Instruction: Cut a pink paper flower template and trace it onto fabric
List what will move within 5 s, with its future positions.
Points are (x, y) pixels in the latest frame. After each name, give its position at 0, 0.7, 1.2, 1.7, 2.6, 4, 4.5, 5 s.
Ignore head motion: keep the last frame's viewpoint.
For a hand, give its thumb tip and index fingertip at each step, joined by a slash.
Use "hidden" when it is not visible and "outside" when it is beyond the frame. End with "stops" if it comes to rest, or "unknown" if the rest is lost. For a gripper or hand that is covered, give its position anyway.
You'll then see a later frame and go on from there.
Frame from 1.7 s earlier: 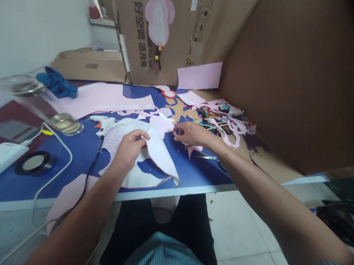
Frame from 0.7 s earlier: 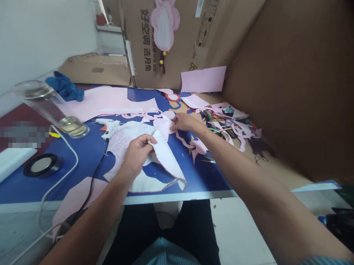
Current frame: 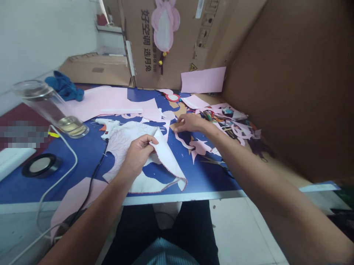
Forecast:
pink paper flower template: (200, 147) (202, 147) (223, 132) hidden hidden (210, 137) stops
curved pink paper strip: (183, 141) (183, 141) (183, 141) (184, 139) (191, 137) (240, 147) (235, 151) (235, 151)
left hand: (155, 148)/(157, 144) (157, 147)/(158, 142) (156, 147)/(157, 142) (157, 148)/(158, 142) (158, 147)/(158, 142) (181, 160)/(185, 149) (186, 189)/(188, 177) (187, 189)/(188, 173)
right hand: (176, 129)/(178, 124) (197, 154)/(200, 144) (219, 131)/(216, 134) (191, 148)/(192, 145) (189, 147)/(196, 148) (232, 140)/(234, 139) (217, 139)/(224, 142) (219, 139)/(222, 142)

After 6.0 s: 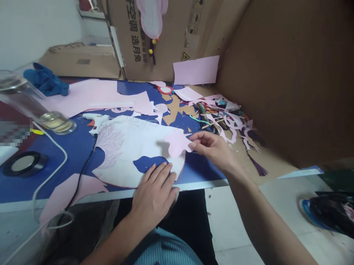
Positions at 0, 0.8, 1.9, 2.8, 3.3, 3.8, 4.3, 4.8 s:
pink paper flower template: (178, 142) (172, 151) (173, 149) (170, 150) (171, 150) (171, 144) (199, 133) (208, 135)
left hand: (175, 186)/(177, 175) (174, 186)/(177, 175) (174, 186)/(176, 176) (174, 183)/(177, 173) (177, 179)/(177, 167) (176, 180)/(176, 168) (180, 178)/(181, 170) (170, 158)/(174, 161)
right hand: (188, 144)/(189, 141) (182, 149)/(181, 145) (189, 140)/(185, 137) (184, 151)/(172, 152) (183, 146)/(180, 144) (180, 143)/(184, 147) (206, 137)/(207, 141) (215, 140)/(215, 144)

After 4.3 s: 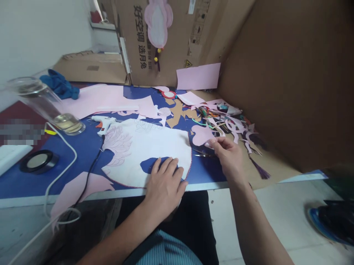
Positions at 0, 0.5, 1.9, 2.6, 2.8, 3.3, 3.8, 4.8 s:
white fabric piece: (147, 152) (147, 149) hidden (168, 164) (168, 164) (175, 163) (160, 160) (153, 151)
pink paper flower template: (202, 135) (210, 137) (263, 128) (233, 139) (232, 139) (239, 144) (210, 147) (188, 122)
pink paper offcut with cut-out hole: (164, 114) (164, 114) (164, 114) (159, 122) (159, 107) (168, 106) stops
left hand: (183, 178)/(183, 171) (173, 159)/(177, 161) unknown
right hand: (208, 139)/(209, 142) (217, 141)/(217, 146) (260, 140)/(253, 147) (235, 148)/(236, 156) (236, 149)/(237, 156) (241, 151)/(242, 156) (216, 154)/(215, 156) (191, 127)/(196, 129)

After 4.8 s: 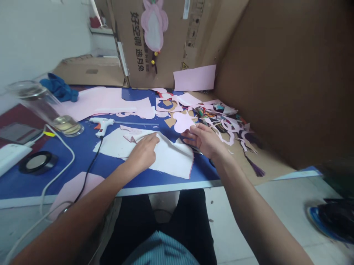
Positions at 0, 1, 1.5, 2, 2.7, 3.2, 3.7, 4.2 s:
white fabric piece: (150, 152) (139, 153) stops
pink paper flower template: (184, 122) (187, 127) (195, 133) (181, 146) (173, 161) stops
left hand: (148, 148)/(157, 144) (153, 151)/(152, 141) (170, 159)/(167, 145) (160, 176)/(160, 165) (157, 176)/(159, 170) stops
right hand: (186, 127)/(192, 129) (194, 133)/(198, 135) (199, 137)/(203, 140) (190, 147)/(194, 152) (179, 157)/(188, 161) (181, 158)/(185, 161) stops

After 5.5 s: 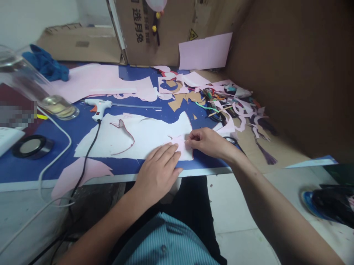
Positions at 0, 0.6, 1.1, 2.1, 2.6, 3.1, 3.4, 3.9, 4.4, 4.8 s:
right hand: (188, 143)/(190, 148) (197, 140)/(189, 137) (183, 163)/(175, 149) (186, 161)/(179, 149) (181, 154)/(174, 143) (176, 148)/(171, 138) (183, 146)/(176, 137) (183, 149)/(177, 138) (179, 151)/(174, 140) (176, 149)/(171, 139)

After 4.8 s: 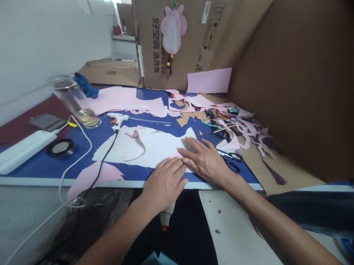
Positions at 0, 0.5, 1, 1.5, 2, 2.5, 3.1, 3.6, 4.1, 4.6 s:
left hand: (186, 178)/(187, 166) (186, 178)/(187, 167) (186, 177)/(187, 166) (187, 176)/(187, 166) (186, 176)/(187, 165) (185, 176)/(187, 165) (158, 172)/(162, 159) (173, 169)/(180, 165) (174, 173)/(179, 166) (175, 172)/(177, 165)
right hand: (183, 160)/(178, 150) (193, 162)/(187, 152) (191, 161)/(187, 151) (198, 170)/(193, 157) (190, 171)/(186, 158) (188, 173)/(184, 158) (188, 174)/(184, 159) (188, 174)/(185, 159) (188, 175)/(185, 158) (198, 175)/(193, 165)

